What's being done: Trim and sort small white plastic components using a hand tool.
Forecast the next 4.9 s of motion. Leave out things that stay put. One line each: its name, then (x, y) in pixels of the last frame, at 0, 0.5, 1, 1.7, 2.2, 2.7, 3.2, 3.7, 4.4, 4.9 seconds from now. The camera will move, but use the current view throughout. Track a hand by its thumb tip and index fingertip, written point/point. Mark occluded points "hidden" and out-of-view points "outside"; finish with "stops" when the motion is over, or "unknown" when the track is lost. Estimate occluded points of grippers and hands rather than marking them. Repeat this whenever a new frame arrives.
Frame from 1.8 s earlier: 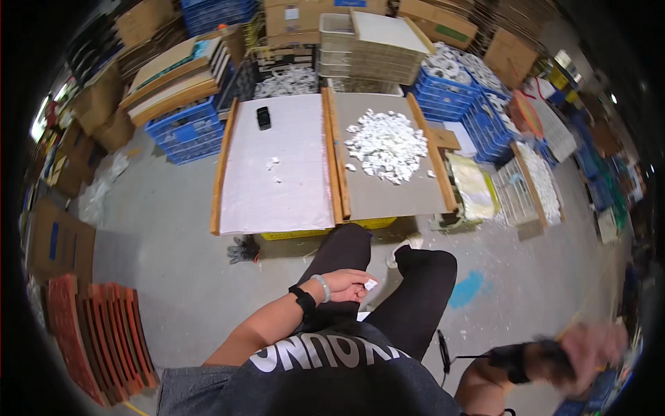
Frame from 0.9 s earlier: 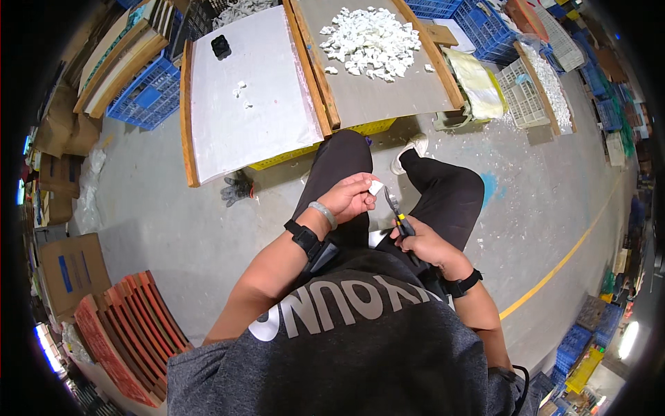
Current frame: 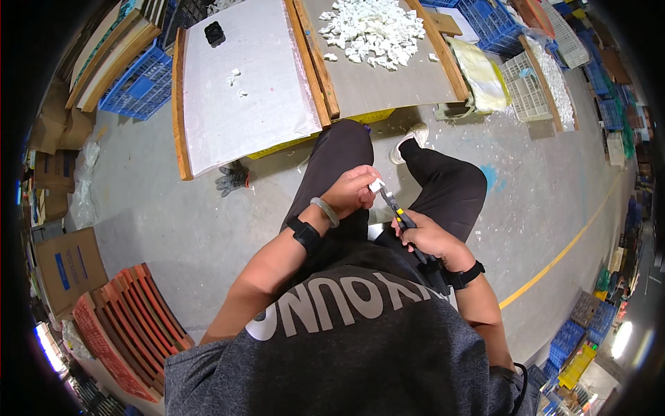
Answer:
right hand: (403, 237)/(393, 225) (406, 239)/(394, 225) (406, 236)/(398, 229) (402, 234)/(399, 230) (407, 230)/(402, 225) (404, 231)/(398, 223) (405, 231)/(400, 225) (409, 228)/(405, 223) (409, 227)/(406, 224) (414, 229)/(414, 207)

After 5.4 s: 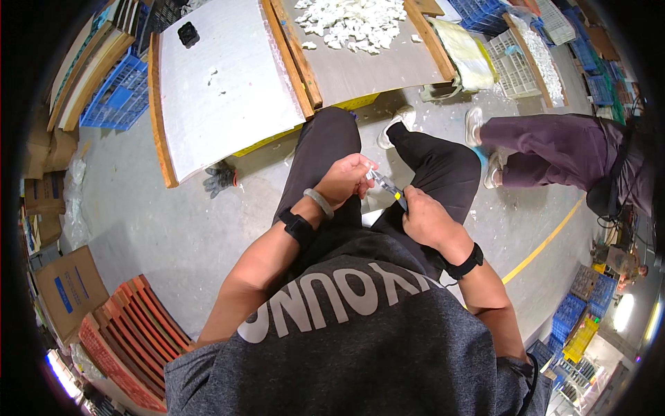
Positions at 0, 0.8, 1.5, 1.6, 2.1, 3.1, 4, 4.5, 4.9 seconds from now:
small white plastic component: (371, 175) (367, 170) (359, 170) (358, 170) (363, 172) (368, 167) (371, 159) (369, 166) (378, 146)
black and yellow cutting pliers: (398, 196) (409, 179) (398, 171) (398, 171) (398, 177) (414, 175) (398, 195) (391, 198) (396, 181)
left hand: (367, 164)/(376, 169) (364, 171)/(373, 164) (355, 167)/(362, 163) (354, 166)/(361, 163) (356, 173)/(365, 166) (362, 160)/(371, 161) (363, 154)/(372, 154) (362, 162)/(368, 159) (369, 135)/(376, 139)
right hand: (410, 211)/(409, 200) (404, 203)/(398, 191) (389, 196)/(384, 186) (388, 195)/(384, 184) (390, 194)/(383, 178) (404, 199)/(398, 183) (400, 219)/(390, 203) (394, 221)/(385, 207) (396, 200)/(391, 188)

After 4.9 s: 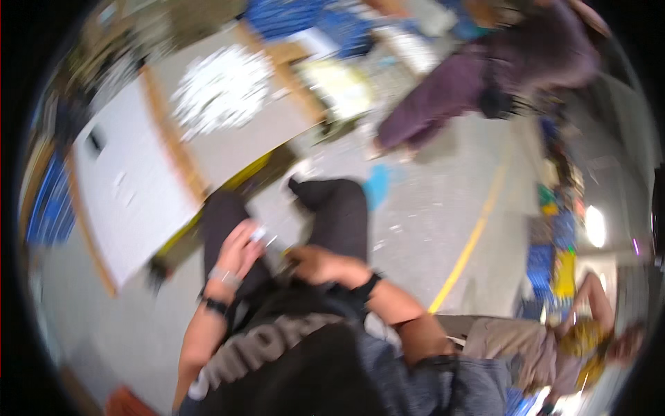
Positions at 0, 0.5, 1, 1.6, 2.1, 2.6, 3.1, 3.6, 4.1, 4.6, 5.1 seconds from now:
small white plastic component: (259, 233) (246, 201) (235, 224) (245, 250) (247, 255) (249, 254) (251, 255) (250, 250) (251, 250) (251, 254) (259, 256)
black and yellow cutting pliers: (289, 255) (270, 219) (276, 243) (326, 228) (325, 230) (323, 232) (322, 229) (321, 226) (321, 226) (324, 230) (328, 232)
left hand: (247, 227)/(255, 227) (240, 197)/(250, 200) (227, 217)/(237, 220) (236, 245)/(248, 249) (238, 247)/(248, 245) (240, 248)/(251, 245) (243, 253)/(253, 246) (242, 244)/(252, 242) (243, 246)/(252, 242) (242, 248)/(252, 248) (250, 253)/(260, 250)
right hand: (295, 273)/(287, 262) (278, 235)/(279, 237) (284, 265)/(278, 259) (318, 244)/(313, 237) unknown

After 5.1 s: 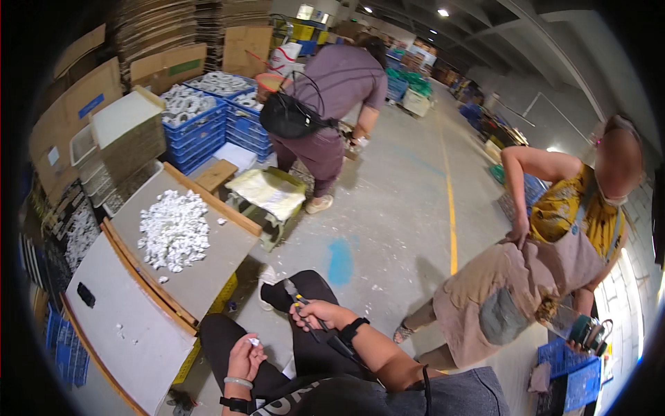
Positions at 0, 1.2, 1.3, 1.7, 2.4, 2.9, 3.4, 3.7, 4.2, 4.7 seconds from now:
black and yellow cutting pliers: (300, 302) (288, 307) (285, 305) (286, 319) (283, 333) (282, 341) stops
right hand: (298, 315)/(292, 312) (286, 318)/(281, 314) (284, 318)/(278, 312) (285, 334)/(280, 331) (300, 349)/(281, 342) (301, 356)/(284, 348) (300, 355)/(284, 350) (301, 357)/(287, 354) (299, 354)/(290, 351) (303, 348)/(294, 344)

